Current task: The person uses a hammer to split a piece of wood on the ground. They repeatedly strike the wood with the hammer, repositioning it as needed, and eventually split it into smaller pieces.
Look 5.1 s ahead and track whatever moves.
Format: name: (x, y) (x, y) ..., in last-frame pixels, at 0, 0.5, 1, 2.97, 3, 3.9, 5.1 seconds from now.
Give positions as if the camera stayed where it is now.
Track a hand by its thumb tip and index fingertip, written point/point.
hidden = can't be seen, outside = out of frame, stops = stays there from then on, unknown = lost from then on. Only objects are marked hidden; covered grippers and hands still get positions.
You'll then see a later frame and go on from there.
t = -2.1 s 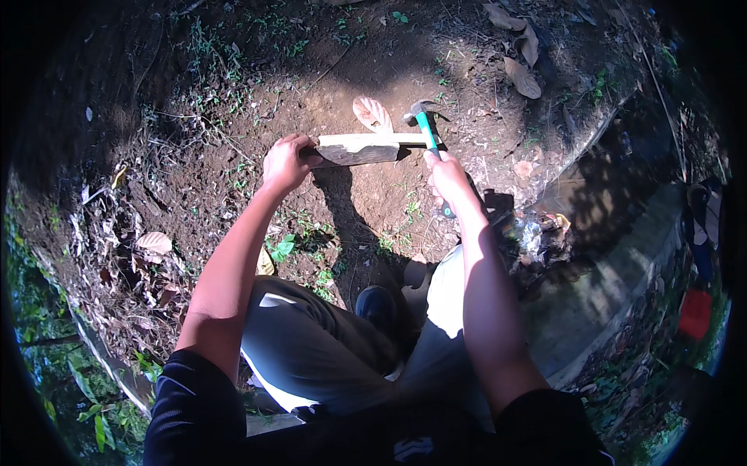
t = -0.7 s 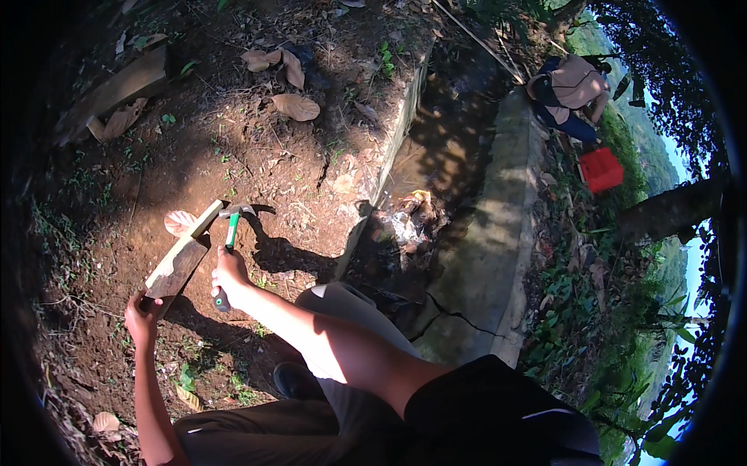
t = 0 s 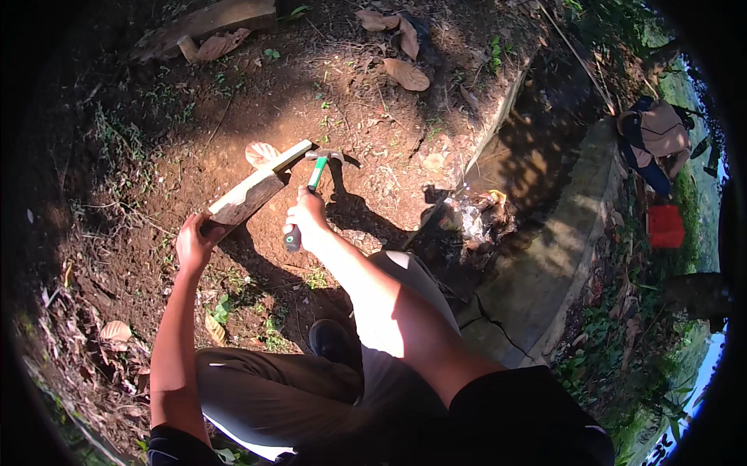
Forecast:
claw hammer with green and black handle: (312, 189) (324, 187) (327, 190) (331, 136) (333, 146) (324, 191) (303, 194)
joined pale and dark wooden boards: (249, 195) (252, 192) (266, 179) (264, 178) (264, 175) (262, 179) (252, 186)
left hand: (220, 231)/(207, 219) (222, 224)/(212, 213) (232, 209)/(224, 197) (239, 207)/(233, 190) (239, 207)/(233, 190) (238, 211)/(230, 197) (216, 216)/(210, 204)
right hand: (304, 185)/(299, 199) (319, 182)/(317, 195) (320, 186)/(320, 200) (321, 177)/(327, 172) (320, 184)/(327, 176) (330, 216)/(338, 207) (304, 217)/(314, 213)

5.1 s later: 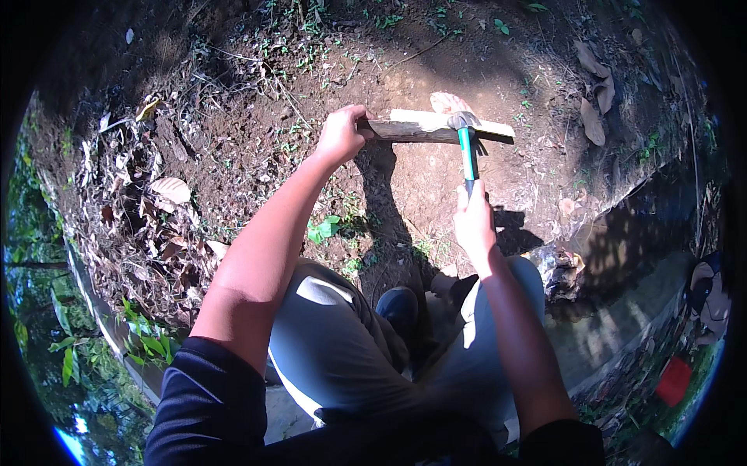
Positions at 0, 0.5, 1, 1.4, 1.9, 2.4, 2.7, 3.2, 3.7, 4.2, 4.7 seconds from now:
claw hammer with green and black handle: (470, 167) (445, 167) (471, 163) (472, 165) (506, 157) (490, 153) (467, 150) (414, 151) (405, 145) (414, 144) (403, 147)
joined pale and dark wooden boards: (423, 128) (417, 127) (432, 125) (435, 129) (431, 138) (325, 54) (276, 65) stops
left hand: (367, 134)/(368, 119) (369, 138)/(370, 122) (396, 143)/(398, 103) (419, 142)/(416, 115) (407, 156)/(402, 117) (323, 103)/(295, 79) (303, 87)/(274, 83) (300, 68)/(274, 81) (296, 65)/(269, 78) (301, 64)/(271, 77) (305, 65)/(274, 78)
right hand: (461, 188)/(469, 190) (445, 189)/(452, 192) (458, 184)/(463, 183) (469, 184)/(469, 186) (479, 175)/(484, 182) (466, 163)/(477, 169) (456, 170)/(458, 165) (412, 173)/(423, 170) (407, 164)/(417, 165) stops

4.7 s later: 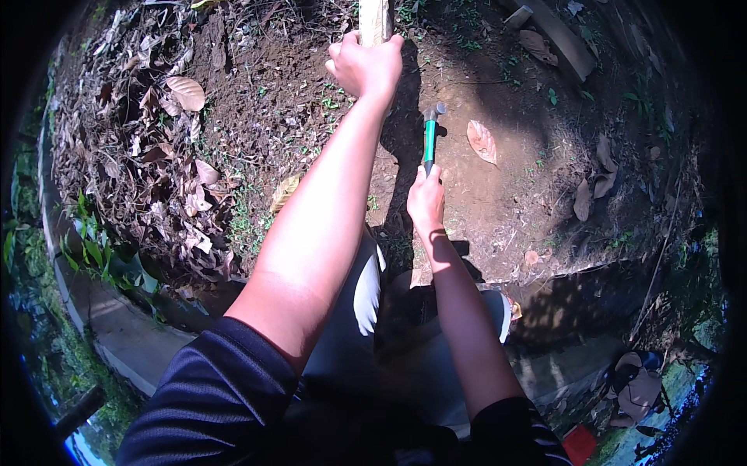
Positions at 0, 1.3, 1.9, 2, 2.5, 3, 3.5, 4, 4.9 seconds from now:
claw hammer with green and black handle: (430, 151) (434, 151) (432, 154) (446, 144) (421, 152) (442, 140) (415, 144) (426, 146) (426, 139)
joined pale and dark wooden boards: (375, 26) (352, 34) (339, 29) (336, 32) (345, 27) (334, 30) (339, 26) (342, 29) (302, 26)
left hand: (399, 43)/(362, 37) (378, 35)/(357, 33) (365, 34)/(324, 35) (365, 35)/(325, 34) (371, 34)/(332, 31) (364, 36)/(318, 32) (364, 37)/(320, 34) (367, 38)/(324, 36) (335, 25)/(306, 20)
right hand: (426, 167)/(432, 171) (430, 169)/(438, 171) (426, 170)/(432, 173) (432, 163)/(437, 167) (414, 165)/(419, 169) (420, 156)/(425, 162) (411, 159)/(417, 166) (413, 162)/(421, 167) (411, 157)/(418, 161)

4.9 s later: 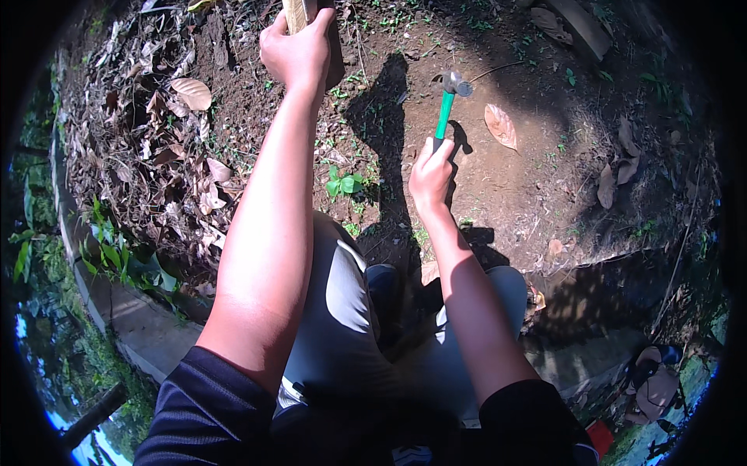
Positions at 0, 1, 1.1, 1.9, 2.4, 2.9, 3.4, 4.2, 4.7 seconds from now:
claw hammer with green and black handle: (442, 125) (486, 138) (457, 143) (467, 119) (435, 142) (449, 122) (432, 121) (471, 142) (509, 142)
joined pale and dark wooden boards: (300, 15) (325, 7) (326, 6) (318, 9) (320, 5) (314, 9) (308, 11) (330, 5) (332, 5)
left hand: (334, 10)/(304, 9) (351, 2)/(316, 5) outside/(318, 8) outside/(308, 6) outside/(310, 7) outside/(306, 8) outside/(301, 4) (356, 1)/(318, 3) (356, 1)/(317, 3)
right hand: (428, 144)/(436, 147) (462, 155)/(470, 158) (454, 159)/(463, 163) (453, 147)/(462, 150) (424, 160)/(435, 163) (434, 148)/(442, 152) (431, 141)/(439, 145) (476, 151)/(473, 163) (493, 154)/(495, 162)

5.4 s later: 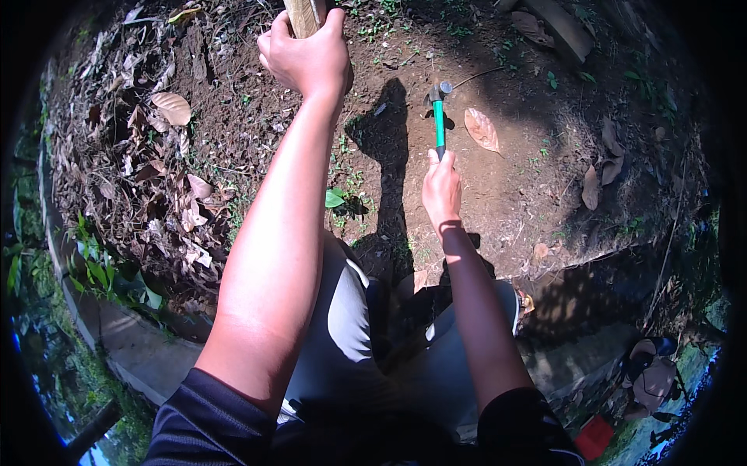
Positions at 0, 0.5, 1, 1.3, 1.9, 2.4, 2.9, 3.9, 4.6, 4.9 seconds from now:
claw hammer with green and black handle: (440, 133) (422, 135) (433, 129) (423, 151) (413, 137) (451, 148) (459, 143) (481, 153) (472, 174) (476, 176)
joined pale and dark wooden boards: (306, 19) (307, 23) (322, 20) (337, 21) (325, 20) (324, 17) (326, 18) (337, 18) (350, 10) (358, 12)
left hand: (337, 10)/(295, 13) (334, 16)/(292, 18) (352, 14)/(319, 7) (363, 14)/(336, 4) (360, 7)/(326, 1) (354, 9)/(322, 2) (362, 11)/(326, 1) (370, 14)/(322, 8) (385, 19)/(340, 8) (386, 21)/(340, 10)
right hand: (434, 153)/(442, 160) (414, 156)/(422, 163) (426, 150)/(434, 157) (414, 170)/(421, 176) (406, 161)/(415, 168) (443, 162)/(445, 169) (448, 158)/(452, 163) (462, 172)/(465, 178) (468, 185)/(473, 189) (467, 188)/(470, 195)

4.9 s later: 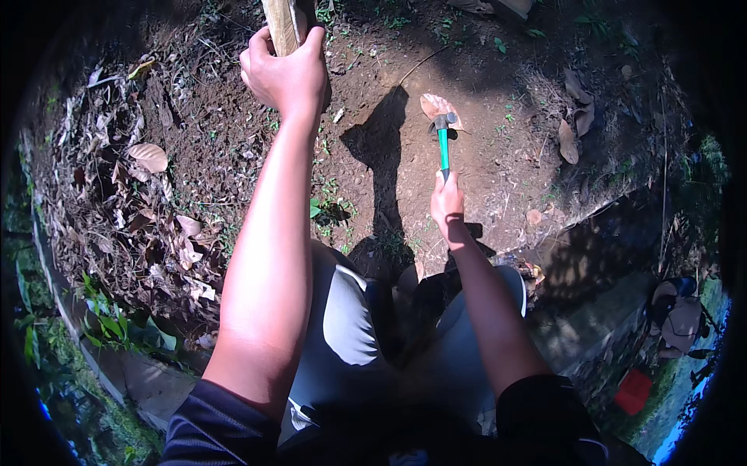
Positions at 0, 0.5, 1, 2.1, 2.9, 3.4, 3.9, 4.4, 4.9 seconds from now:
claw hammer with green and black handle: (445, 157) (469, 160) (450, 160) (423, 98) outside outside outside outside outside
joined pale and dark wooden boards: (285, 33) (265, 33) (266, 27) (246, 30) (241, 22) (259, 10) (259, 16) (250, 18) (258, 10)
left hand: (311, 33)/(269, 35) (296, 37)/(255, 44) (296, 40)/(256, 46) (284, 42)/(248, 55) (287, 37)/(243, 45) (293, 34)/(249, 38) (292, 30)/(244, 35) (291, 40)/(245, 43) (299, 34)/(249, 37)
right hand: (439, 171)/(444, 177) (451, 172)/(454, 174) (443, 176)/(448, 179) (419, 127)/(430, 120) outside outside outside/(489, 0) outside outside

